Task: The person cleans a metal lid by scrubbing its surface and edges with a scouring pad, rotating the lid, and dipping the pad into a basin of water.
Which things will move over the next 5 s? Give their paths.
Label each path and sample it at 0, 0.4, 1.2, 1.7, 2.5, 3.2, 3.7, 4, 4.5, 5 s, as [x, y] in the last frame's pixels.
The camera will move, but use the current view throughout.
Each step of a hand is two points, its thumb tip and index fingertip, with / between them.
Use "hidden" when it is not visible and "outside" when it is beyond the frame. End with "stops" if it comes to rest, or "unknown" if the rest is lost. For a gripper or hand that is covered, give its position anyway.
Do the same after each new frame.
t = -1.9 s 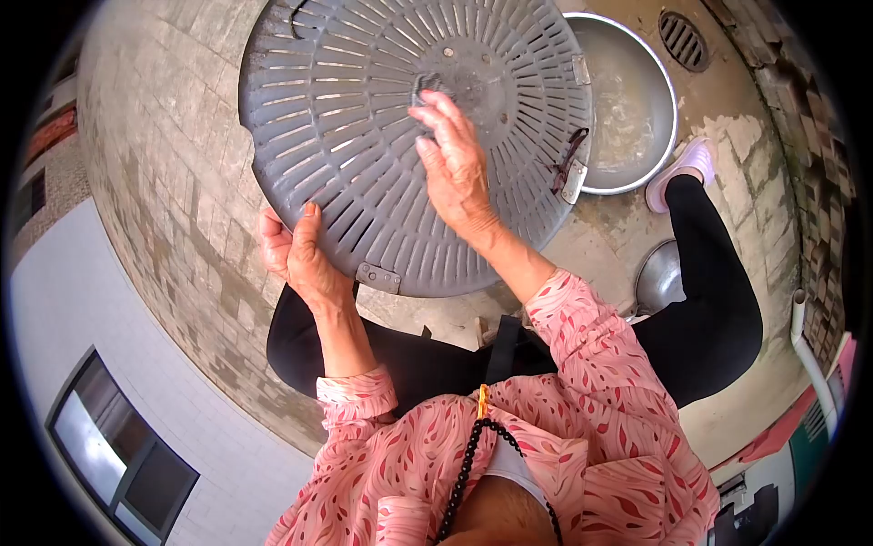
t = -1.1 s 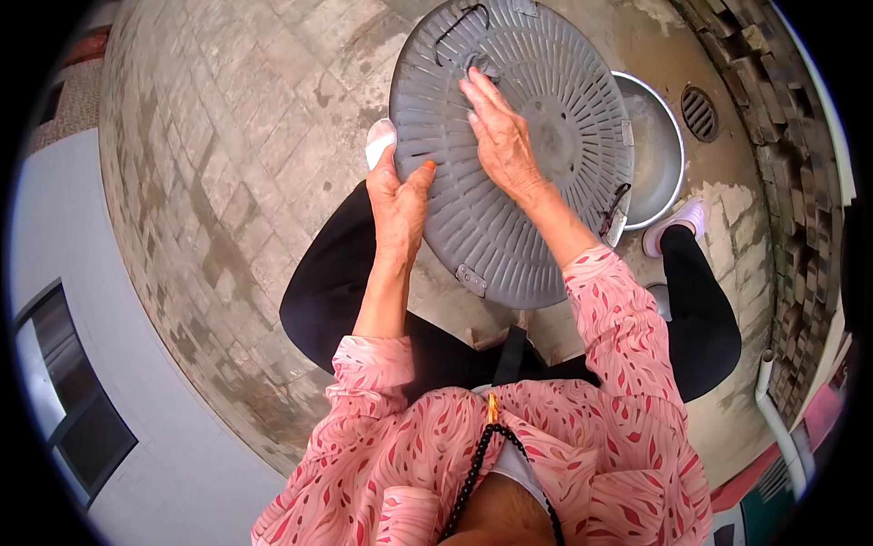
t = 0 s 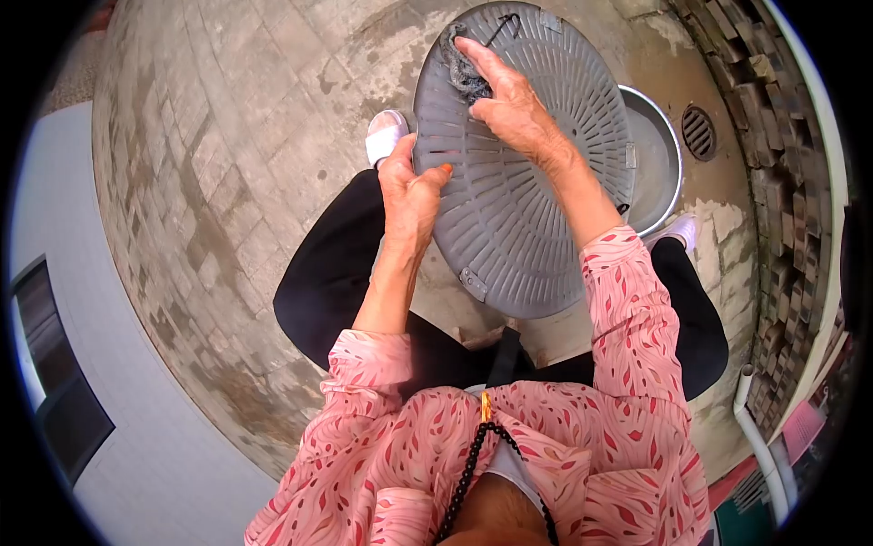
round slotted metal lid: [535, 161] [544, 160] [550, 166] [546, 158] [556, 156] [560, 164] [561, 176] [544, 157] [538, 136] [546, 156]
gray scouring pad: [464, 71] [443, 123] [441, 120] [514, 155] [465, 65] [453, 95] [486, 149] [636, 165] [559, 125] [519, 105]
left hand: [448, 168]/[447, 140] [456, 162]/[460, 134] [458, 180]/[459, 144] [456, 177]/[459, 148] [466, 178]/[471, 145] [466, 179]/[470, 153] [457, 172]/[458, 149] [427, 156]/[424, 135] [436, 148]/[426, 131] [425, 144]/[427, 137]
right hand: [473, 99]/[456, 44] [453, 119]/[448, 99] [442, 112]/[446, 96] [507, 171]/[508, 152] [470, 71]/[468, 54] [465, 85]/[460, 70] [512, 153]/[510, 141] [627, 166]/[634, 160] [547, 149]/[555, 136] [511, 144]/[509, 124]

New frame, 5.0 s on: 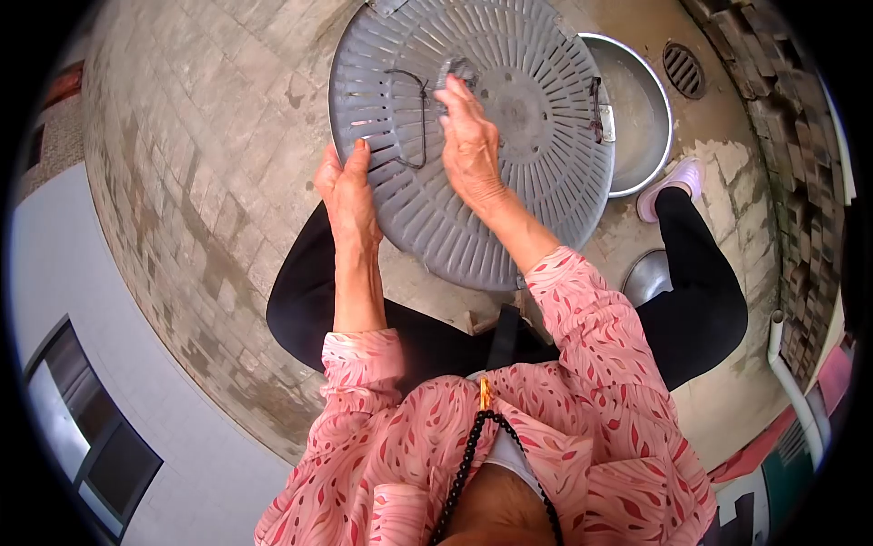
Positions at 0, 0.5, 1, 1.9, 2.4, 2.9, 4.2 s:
round slotted metal lid: [494, 123] [489, 124] [489, 116] [494, 112] [491, 112] [490, 108] [502, 158]
gray scouring pad: [457, 76] [385, 113] [340, 54] [618, 114] [528, 14] [506, 29] [437, 205]
left hand: [362, 142]/[367, 134] [369, 151]/[372, 139] [387, 164]/[381, 149] [366, 149]/[356, 135] [364, 149]/[355, 136] [370, 150]/[362, 139] [395, 192]/[392, 177]
right hand: [459, 119]/[450, 99] [416, 140]/[397, 119] [365, 83]/[349, 66] [608, 115]/[611, 106] [519, 38]/[510, 25] [510, 43]/[505, 30] [458, 192]/[467, 179]

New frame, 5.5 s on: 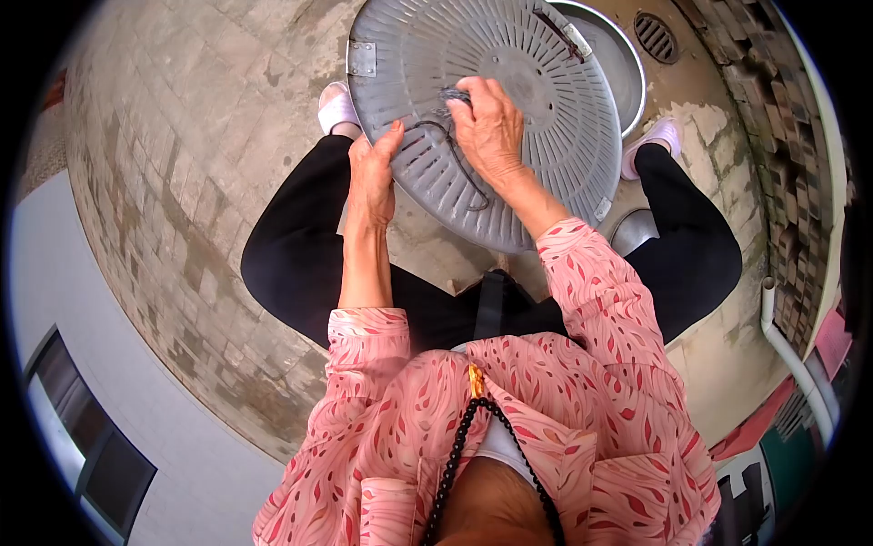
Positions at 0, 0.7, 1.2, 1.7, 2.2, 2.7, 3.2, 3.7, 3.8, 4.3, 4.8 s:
round slotted metal lid: [502, 102] [484, 121] [489, 113] [489, 114] [466, 85] [478, 105] [472, 108] [462, 90] [461, 99] [472, 88] [489, 99]
gray scouring pad: [457, 97] [490, 96] [418, 155] [379, 98] [391, 111] [450, 83] [488, 87] [353, 53] [353, 108] [359, 74] [422, 111]
left hand: [384, 119]/[399, 110] [377, 129]/[393, 128] [373, 135]/[388, 133] [389, 139]/[390, 130] [371, 136]/[370, 123] [399, 155]/[397, 140] [399, 154]/[396, 135] [398, 155]/[391, 132] [398, 156]/[392, 135] [398, 153]/[389, 130] [392, 144]/[386, 126]
right hand: [457, 109]/[465, 96] [475, 106]/[481, 93] [437, 148]/[439, 135] [390, 102]/[394, 86] [407, 109]/[411, 93] [440, 94]/[445, 79] [485, 88]/[491, 77] [361, 60]/[360, 48] [356, 90]/[351, 79] [371, 73]/[367, 62] [435, 105]/[431, 94]

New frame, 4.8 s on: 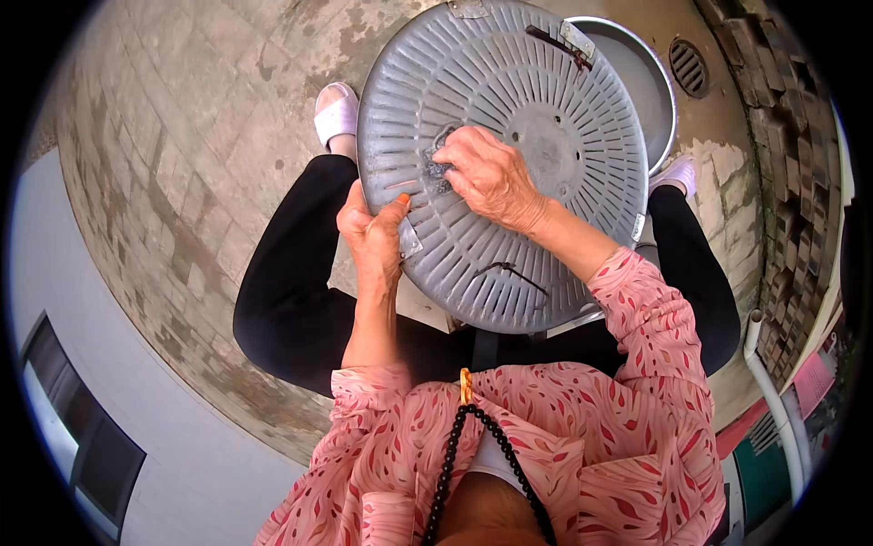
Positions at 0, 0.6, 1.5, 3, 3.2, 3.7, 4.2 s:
round slotted metal lid: [521, 156] [490, 111] [489, 138] [746, 267] [670, 256] [571, 131] [500, 71]
gray scouring pad: [441, 161] [630, 98] [340, 154] hidden hidden hidden [609, 186]
left hand: [403, 200]/[396, 176] [348, 160]/[343, 142] [304, 168]/[352, 159] [671, 352]/[732, 374] [584, 363]/[631, 376] [440, 242]/[391, 160] [335, 138]/[329, 120]
right hand: [456, 153]/[452, 141] [633, 97]/[634, 93] [378, 189]/[365, 181] [785, 244]/[764, 196] [759, 279]/[755, 248] [638, 218]/[633, 205] [618, 176]/[621, 176]

